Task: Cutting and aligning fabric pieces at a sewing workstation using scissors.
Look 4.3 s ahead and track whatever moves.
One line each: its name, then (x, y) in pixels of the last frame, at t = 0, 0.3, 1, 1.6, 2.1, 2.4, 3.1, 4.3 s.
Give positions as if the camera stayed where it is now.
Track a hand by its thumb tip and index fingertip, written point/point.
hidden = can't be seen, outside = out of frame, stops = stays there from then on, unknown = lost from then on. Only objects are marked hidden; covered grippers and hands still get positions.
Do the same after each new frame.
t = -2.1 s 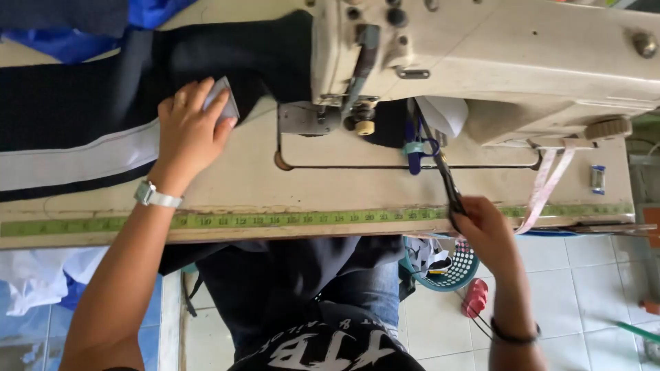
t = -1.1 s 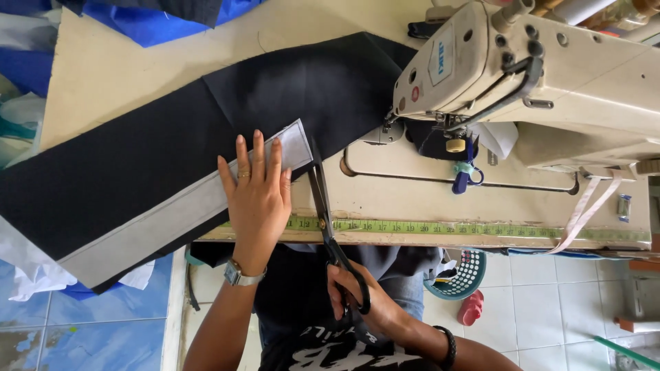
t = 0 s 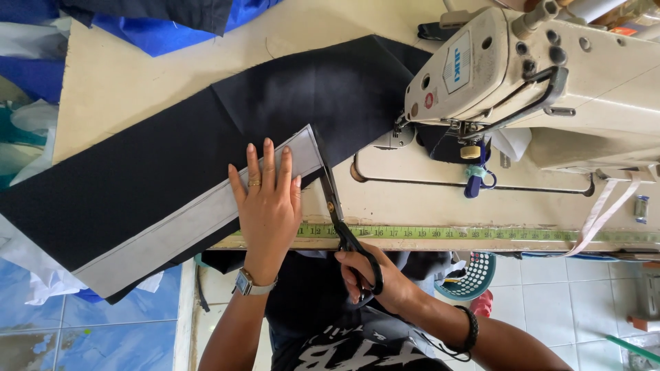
large black tailor scissors: (338, 223) (339, 221) (365, 240) (410, 211) (398, 185) (381, 178) (374, 177) (351, 185)
white-faced collar strip: (198, 217) (201, 218) (185, 203) (196, 187) (188, 180) (175, 184) (164, 194) (150, 199)
long black fabric piece: (247, 103) (247, 106) (276, 116) (305, 125) (294, 122) (281, 124) (270, 135) (255, 139)
left hand: (297, 177)/(287, 149) (297, 178)/(288, 149) (297, 195)/(299, 165) (308, 183)/(253, 161) (299, 182)/(242, 158) (284, 183)/(224, 161) (271, 190)/(209, 168) (269, 202)/(192, 179)
right hand: (334, 253)/(353, 283) (334, 253)/(355, 278) (379, 273)/(396, 301) (434, 239)/(443, 242) (427, 213)/(439, 212) (413, 202)/(425, 196) (406, 192)/(420, 186) (382, 204)/(396, 199)

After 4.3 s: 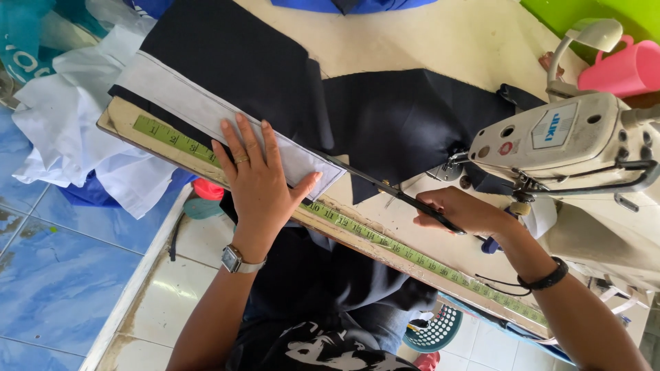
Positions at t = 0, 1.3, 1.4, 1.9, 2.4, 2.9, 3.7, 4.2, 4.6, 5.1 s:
large black tailor scissors: (392, 192) (361, 185) (359, 184) (364, 200) (350, 191) (329, 182) (291, 163) (266, 157) (305, 178) (334, 192)
white-faced collar strip: (220, 122) (220, 127) (214, 125) (228, 143) (220, 144) (217, 142) (218, 145) (214, 149) (242, 169) (249, 158)
long black fabric piece: (335, 111) (332, 111) (329, 110) (322, 110) (323, 109) (316, 109) (311, 107) (309, 112) (318, 117) (342, 118)
left hand: (318, 174)/(265, 121) (323, 185)/(261, 132) (290, 163)/(251, 124) (271, 162)/(217, 119) (266, 162)/(196, 110) (265, 164)/(192, 110) (263, 167)/(180, 112) (260, 173)/(179, 117) (252, 180)/(222, 140) (245, 149)/(196, 113)
right hand: (413, 221)/(428, 221) (373, 215)/(390, 213) (374, 215)/(390, 216) (382, 236)/(394, 233) (367, 224)/(381, 223) (339, 212)/(359, 217) (302, 194)/(320, 200) (275, 189)/(298, 193) (321, 208)/(338, 211) (349, 225)/(364, 225)

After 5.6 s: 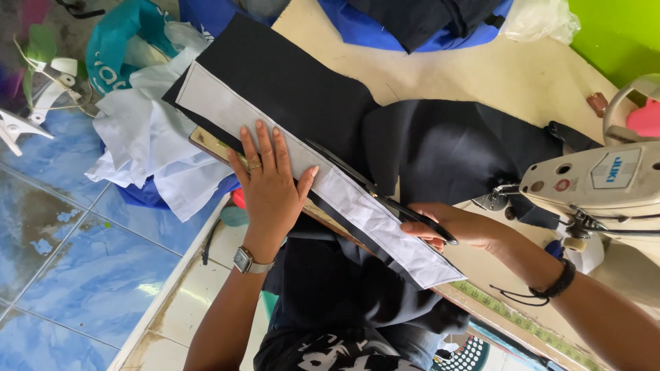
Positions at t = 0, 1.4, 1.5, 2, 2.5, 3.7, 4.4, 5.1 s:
large black tailor scissors: (382, 198) (344, 177) (342, 177) (354, 191) (407, 237) (507, 288) (488, 287) (499, 273)
white-faced collar strip: (318, 173) (308, 175) (308, 176) (299, 175) (396, 189) (602, 298) (618, 328) (540, 295)
long black fabric piece: (402, 139) (393, 136) (394, 137) (400, 136) (462, 164) (582, 204) (584, 217) (548, 204)
left hand: (317, 166)/(277, 130) (304, 164)/(275, 131) (304, 164)/(275, 131) (225, 92)/(195, 74) (400, 121)/(343, 160) (630, 288)/(578, 302) (650, 276)/(575, 326) (560, 250)/(506, 280)
right hand: (403, 232)/(417, 235) (354, 211)/(374, 218) (349, 210)/(375, 218) (360, 223)/(373, 229) (392, 275)/(398, 273) (462, 325)/(464, 318) (444, 307)/(458, 319) (448, 293)/(459, 306)

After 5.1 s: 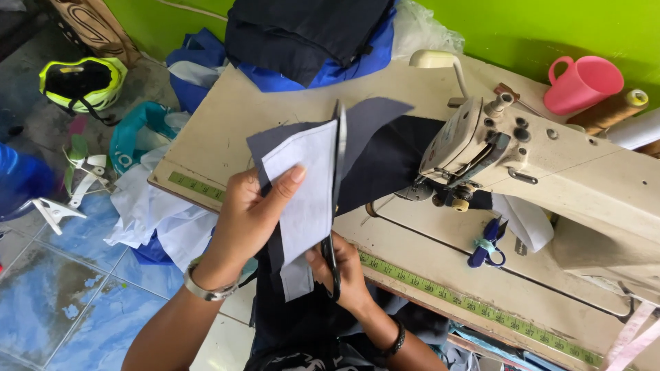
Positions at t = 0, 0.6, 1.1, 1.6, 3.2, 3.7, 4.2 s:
large black tailor scissors: (331, 222) (420, 281) (464, 326) (442, 311) (527, 260) (532, 261) (532, 261)
white-faced collar strip: (304, 211) (227, 189) (299, 209) (309, 208) (282, 214) (278, 215) (308, 229)
long black fabric piece: (376, 165) (345, 160) stops
small black fabric scrap: hidden hidden hidden hidden (419, 244) (420, 240) (499, 297)
left hand: (300, 173)/(274, 203) (342, 203)/(348, 210) (410, 247)/(419, 229) (417, 232)/(423, 208) (186, 172)/(171, 157) (169, 162)/(160, 163) (175, 312)/(186, 310)
right hand: (309, 251)/(327, 264) (410, 318)/(424, 337) (469, 369)/outside (442, 359)/outside (525, 308)/(538, 297) (418, 249)/(430, 236) (387, 314)/(433, 240)

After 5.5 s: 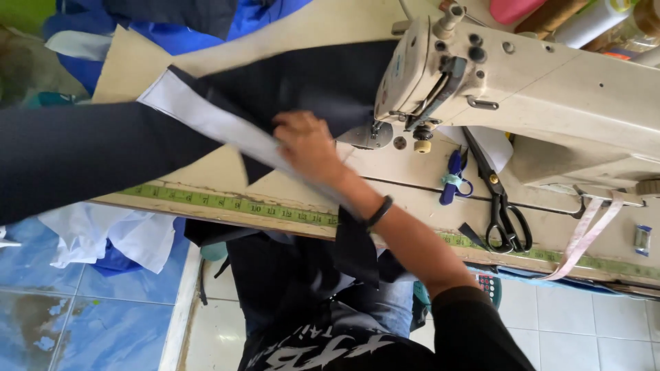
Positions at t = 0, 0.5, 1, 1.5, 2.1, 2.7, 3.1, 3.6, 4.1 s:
white-faced collar strip: (253, 142) (248, 158) (651, 251) (528, 234) (325, 225) (362, 198) (343, 200) (299, 160) (252, 182)
long black fabric piece: (211, 113) (197, 143) (373, 202) (387, 197) (345, 180) (340, 229) (336, 230) (353, 181) (304, 234)
right hand: (281, 157)/(277, 142) (240, 151)/(231, 138) (646, 299)/outside (574, 285)/(597, 297) (386, 226)/(380, 214) (380, 215)/(390, 216) (359, 212)/(373, 219) (363, 243)/(386, 249) (461, 260)/(460, 248)

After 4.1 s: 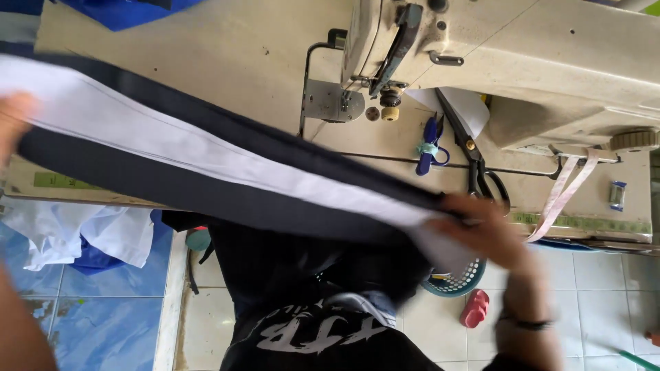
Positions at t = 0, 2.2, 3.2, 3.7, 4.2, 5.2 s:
white-faced collar strip: (217, 160) hidden hidden hidden (229, 146) (232, 155)
long black fabric piece: (278, 211) hidden (394, 189) (320, 136) stops
blue thread snips: (428, 147) (418, 133) (452, 103) stops
right hand: (436, 224)/(435, 212) (412, 159)/(423, 131) (505, 203)/(518, 193) (375, 209)/(419, 165) (392, 161)/(410, 178) (383, 164)/(399, 174)

